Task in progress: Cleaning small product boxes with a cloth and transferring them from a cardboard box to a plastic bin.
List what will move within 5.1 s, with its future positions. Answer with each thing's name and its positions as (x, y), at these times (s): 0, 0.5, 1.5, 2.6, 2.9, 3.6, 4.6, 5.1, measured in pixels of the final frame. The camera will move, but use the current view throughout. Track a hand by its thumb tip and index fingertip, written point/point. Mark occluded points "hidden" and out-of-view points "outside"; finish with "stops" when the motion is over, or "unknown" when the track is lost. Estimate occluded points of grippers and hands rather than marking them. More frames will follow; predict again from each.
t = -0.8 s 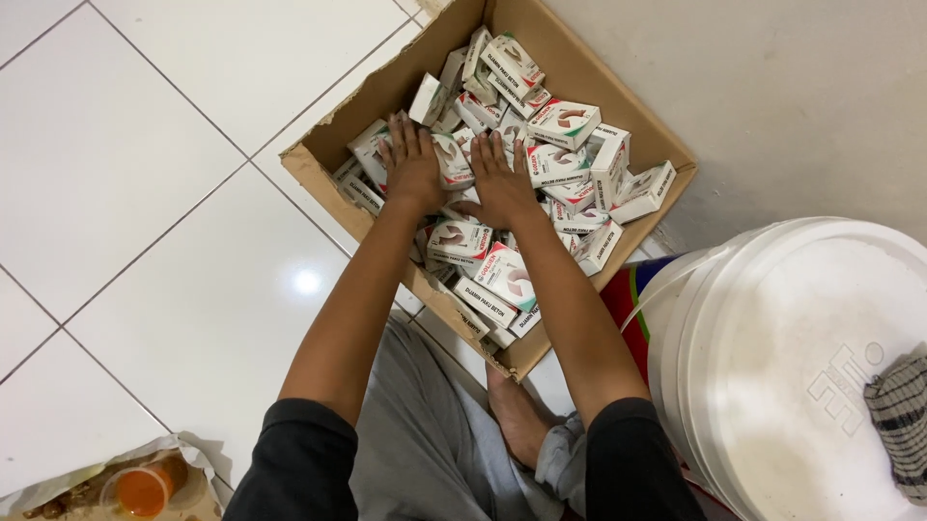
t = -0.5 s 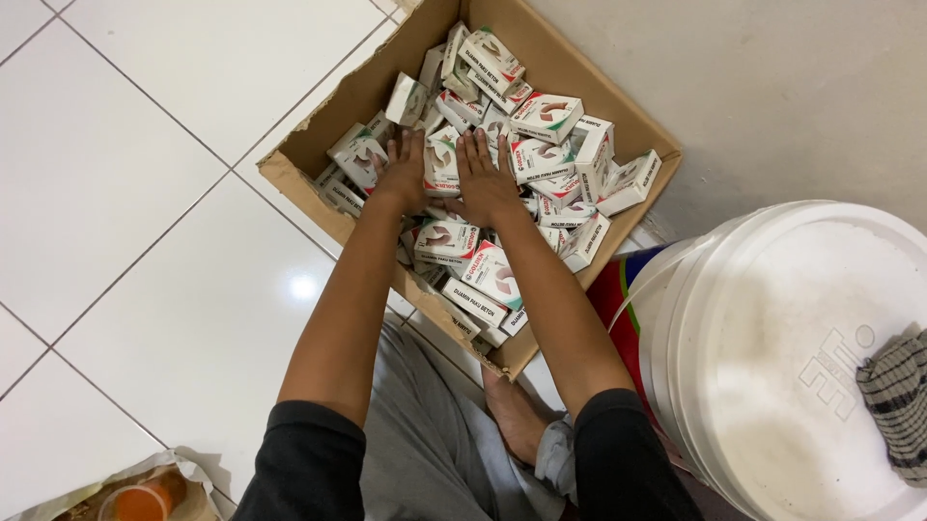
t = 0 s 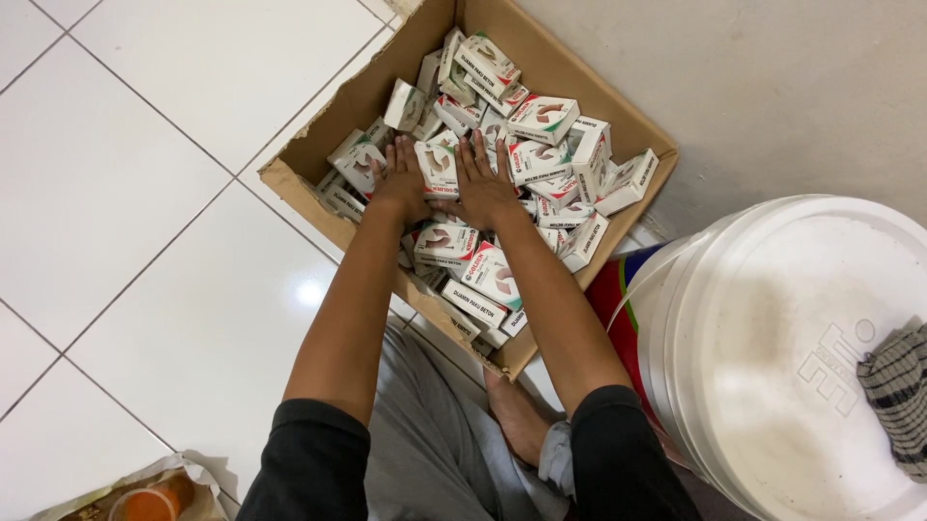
small white product box: (439, 166) (466, 124) (830, 362) (825, 399) (813, 385) (837, 391) (825, 378) (828, 384)
grey checked cloth: (897, 397) (897, 397) (897, 397) (909, 398) (890, 443) outside (925, 473) (920, 458)
left hand: (431, 213)/(404, 138) (444, 181)/(428, 69) (777, 413)/(828, 288) (810, 458)/(854, 324) (785, 432)/(853, 320) (831, 458)/(866, 315) (774, 414)/(857, 315) (775, 409)/(873, 311)
right hand: (434, 200)/(458, 148) (454, 172)/(503, 101) (803, 422)/(881, 357) (881, 422)/(904, 372) (841, 466)/(858, 422) (892, 435)/(920, 387) (891, 502)/(882, 437) (871, 478)/(879, 423)

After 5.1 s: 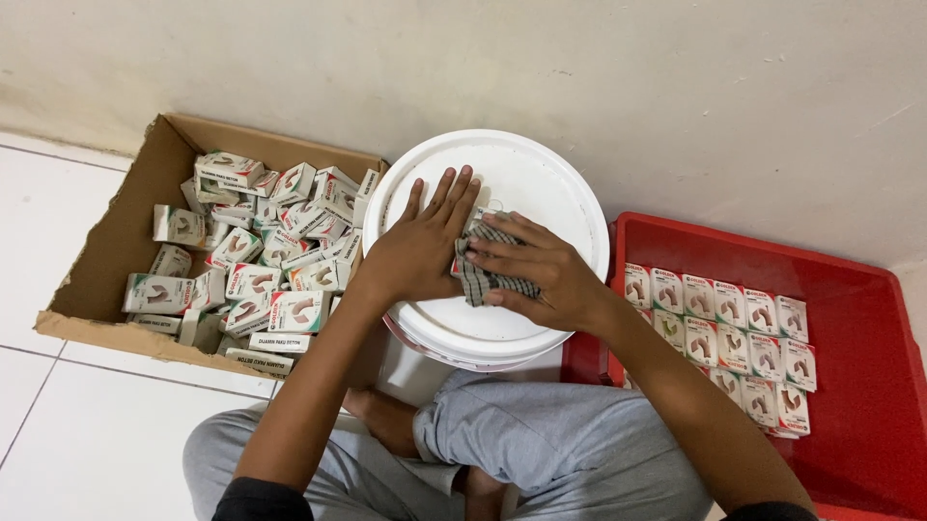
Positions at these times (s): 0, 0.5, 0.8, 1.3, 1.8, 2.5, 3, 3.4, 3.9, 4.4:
grey checked cloth: (495, 260) (501, 241) (499, 252) (500, 264) (505, 235) (536, 209) (572, 211) (577, 219) stops
left hand: (461, 285)/(473, 186) (492, 298)/(473, 198) (481, 293)/(473, 193) (463, 284)/(473, 188) (496, 296)/(471, 190) (497, 294)/(474, 193) (497, 290)/(480, 199) (486, 299)/(479, 194) (459, 302)/(479, 191) (464, 299)/(477, 199)
right hand: (482, 292)/(467, 252) (488, 270)/(480, 225) (481, 283)/(473, 238) (480, 299)/(469, 253) (489, 261)/(486, 211) (530, 228)/(527, 198) (528, 238)/(510, 198) (513, 255)/(518, 200) (503, 280)/(512, 207) (500, 290)/(513, 202)

